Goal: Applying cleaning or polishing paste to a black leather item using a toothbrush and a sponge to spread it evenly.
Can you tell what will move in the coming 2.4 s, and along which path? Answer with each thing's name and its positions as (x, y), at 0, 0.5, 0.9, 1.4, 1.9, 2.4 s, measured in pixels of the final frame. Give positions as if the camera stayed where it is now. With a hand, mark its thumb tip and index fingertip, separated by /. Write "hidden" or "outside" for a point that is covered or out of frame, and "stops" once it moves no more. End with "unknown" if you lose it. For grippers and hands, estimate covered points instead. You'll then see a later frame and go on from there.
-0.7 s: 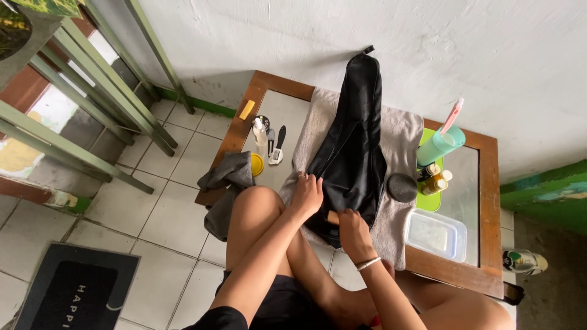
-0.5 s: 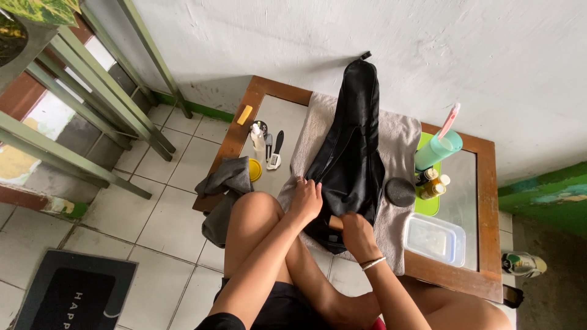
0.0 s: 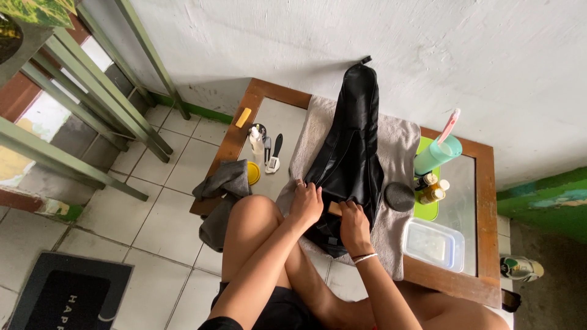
small wooden brush: (337, 209) (338, 221) (335, 206) (336, 226) (333, 208) (340, 229)
right hand: (347, 216)/(341, 204) (345, 231)/(341, 223) (346, 215)/(340, 203) (346, 233)/(339, 228) (344, 219)/(339, 204) (349, 237)/(345, 234)

